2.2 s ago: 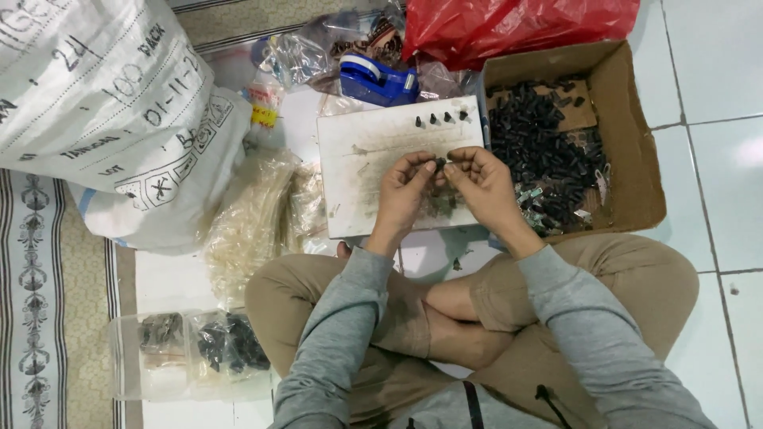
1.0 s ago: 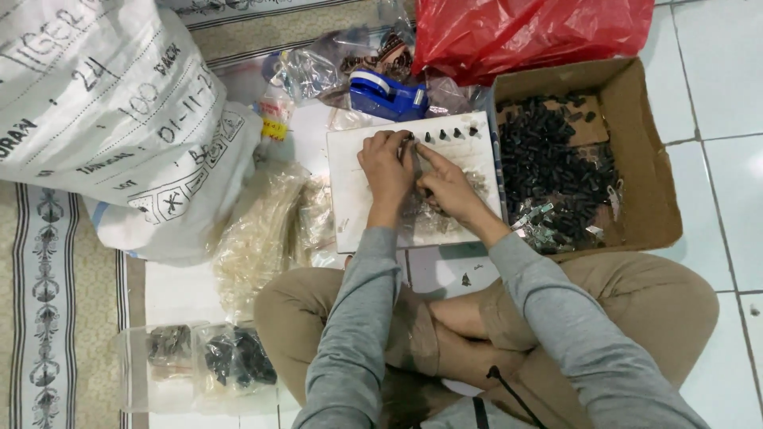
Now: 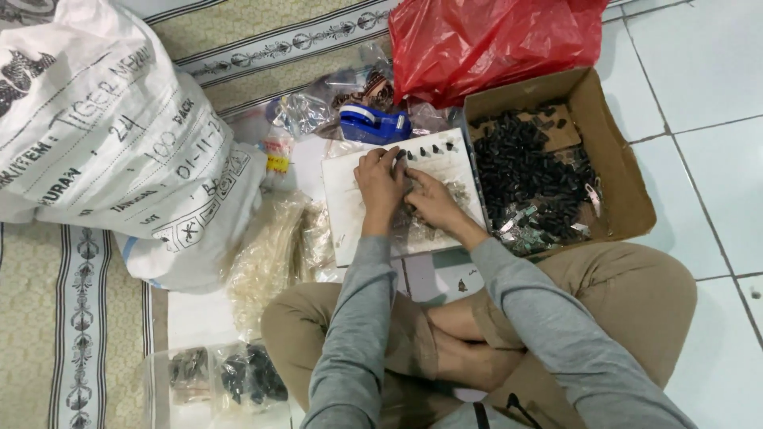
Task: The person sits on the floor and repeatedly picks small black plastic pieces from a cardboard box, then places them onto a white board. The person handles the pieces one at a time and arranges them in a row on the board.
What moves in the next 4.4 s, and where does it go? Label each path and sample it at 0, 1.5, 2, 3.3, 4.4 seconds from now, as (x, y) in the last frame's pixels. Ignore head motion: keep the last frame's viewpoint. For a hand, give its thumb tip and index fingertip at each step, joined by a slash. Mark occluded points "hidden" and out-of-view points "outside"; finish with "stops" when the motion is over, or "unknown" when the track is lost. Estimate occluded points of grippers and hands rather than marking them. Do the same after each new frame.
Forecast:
left hand: (401, 163)/(398, 152) (397, 165)/(395, 158) (398, 166)/(394, 159) (477, 249)/(486, 237) (516, 199)/(515, 200)
right hand: (408, 199)/(405, 172) (411, 197)/(406, 167) (410, 197)/(406, 168) (491, 225)/(484, 210) (548, 193)/(544, 201)

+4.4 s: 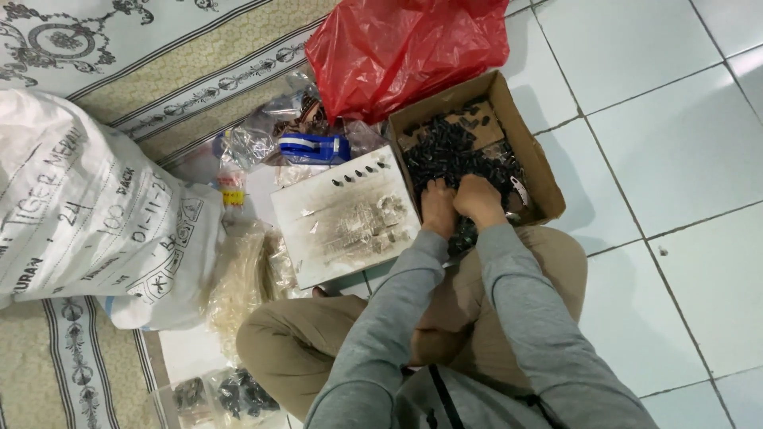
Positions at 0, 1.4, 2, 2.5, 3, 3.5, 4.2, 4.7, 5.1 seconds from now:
right hand: (464, 197)/(464, 203) (488, 172)/(493, 172) (466, 185)/(456, 178) (463, 179)/(459, 180) (469, 175)/(461, 175) (476, 178)/(468, 175) (474, 182)/(463, 177) (475, 183)/(474, 189) (466, 180)/(467, 179)

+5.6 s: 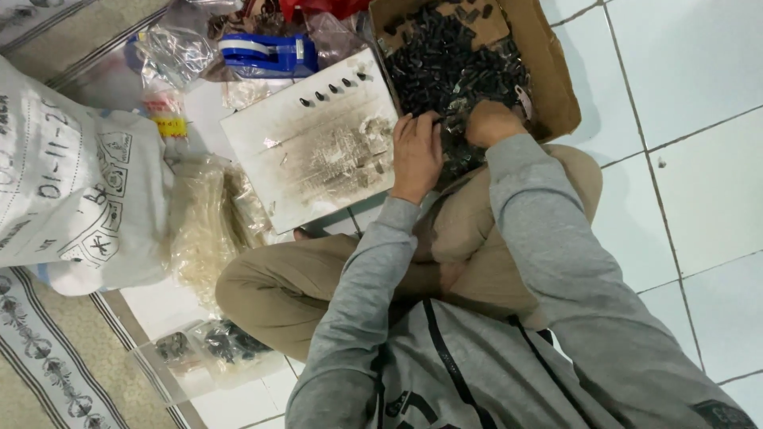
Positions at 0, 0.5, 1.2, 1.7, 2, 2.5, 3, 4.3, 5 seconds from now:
small black plastic piece: hidden hidden hidden hidden hidden hidden hidden (329, 190) (314, 197)
left hand: (436, 124)/(437, 117) (432, 126)/(436, 117) (436, 128)/(438, 122) (440, 129)/(440, 125) (439, 129)/(439, 124) (440, 130)/(440, 125) (437, 128)/(440, 122) (325, 189)/(324, 175) (301, 205)/(298, 195)
right hand: (479, 127)/(481, 123) (461, 120)/(462, 125) (457, 118)/(457, 131) (455, 117)/(457, 129) (459, 115)/(456, 128) (452, 113)/(448, 130) (450, 113)/(448, 130) (335, 190)/(329, 190) (330, 191)/(328, 188)

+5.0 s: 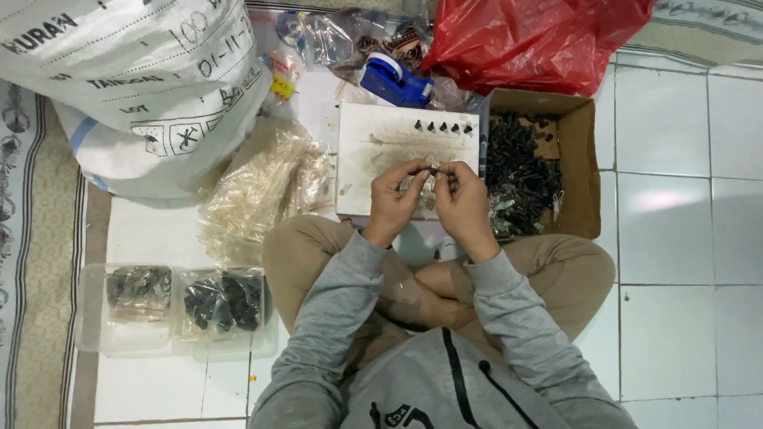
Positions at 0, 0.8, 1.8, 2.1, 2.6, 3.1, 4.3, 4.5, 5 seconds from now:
small black plastic piece: (433, 172) (438, 170) (443, 176) (445, 174) (442, 171) (440, 174) (444, 173) (440, 172) (426, 153)
left hand: (428, 170)/(430, 162) (431, 170)/(434, 162) (437, 173)/(441, 168) (440, 174)/(446, 167) (435, 173)/(438, 166) (435, 172)/(440, 168) (440, 176)/(442, 169) (433, 174)/(435, 166) (411, 166)/(410, 152)
right hand: (443, 175)/(437, 173) (446, 174)/(441, 170) (451, 178)/(445, 177) (451, 181)/(445, 180) (458, 170)/(451, 178) (494, 165)/(471, 188) (453, 169)/(449, 179) (448, 169)/(445, 174) (431, 153)/(432, 149)

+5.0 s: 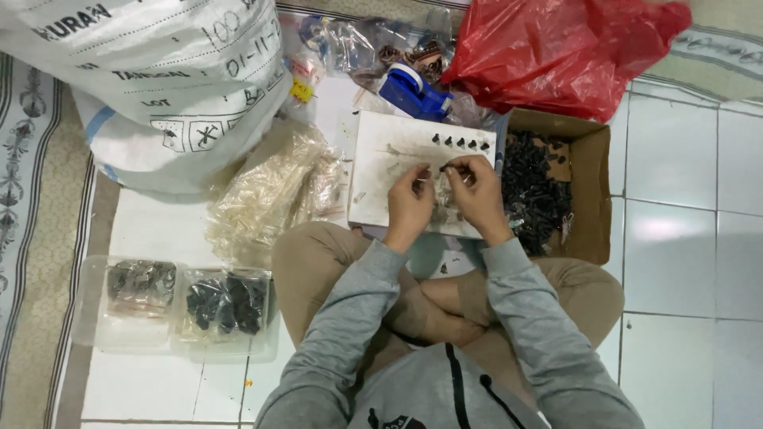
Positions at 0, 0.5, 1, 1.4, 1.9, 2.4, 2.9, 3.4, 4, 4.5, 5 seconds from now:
small black plastic piece: (444, 168) (424, 135) stops
left hand: (429, 180)/(428, 166) (426, 173)/(413, 144) (423, 167)/(415, 139) (423, 168)/(415, 142) (444, 183)/(441, 184) (456, 210)/(447, 218) (458, 246)/(451, 255) (473, 284)/(467, 288) (475, 282)/(476, 269) (555, 192)/(562, 180) (536, 161)/(541, 155)
right hand: (450, 169)/(451, 164) (424, 137)/(427, 134) (422, 142)/(426, 136) (423, 146)/(428, 131) (477, 203)/(480, 197) (508, 239)/(508, 235) (511, 258)/(510, 247) (518, 271)/(514, 261) (529, 253)/(525, 249) (549, 192)/(546, 189) (548, 192)/(544, 198)

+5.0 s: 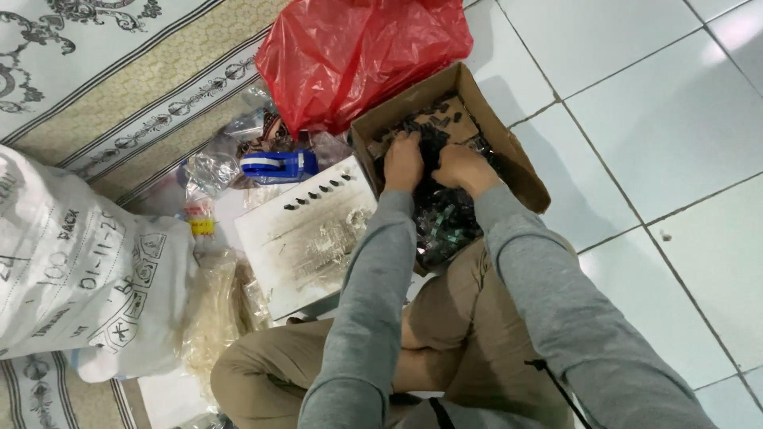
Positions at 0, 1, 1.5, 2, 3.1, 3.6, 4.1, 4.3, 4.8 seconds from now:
small black plastic piece: hidden hidden hidden (323, 240) (330, 245) (301, 240) (266, 218) (269, 217) (273, 215)
left hand: (416, 146)/(418, 136) (424, 191)/(423, 185) (390, 213)/(392, 203) (315, 245)/(323, 236) (326, 244)/(329, 237) (293, 245)/(299, 234) (271, 248)/(255, 231) stops
right hand: (439, 171)/(445, 176) (431, 189)/(440, 189) (418, 201)/(416, 197) (331, 250)/(325, 247) (333, 245)/(331, 247) (305, 241)/(304, 242) (267, 216)/(265, 213) (273, 215)/(269, 210) (276, 214)/(274, 210)

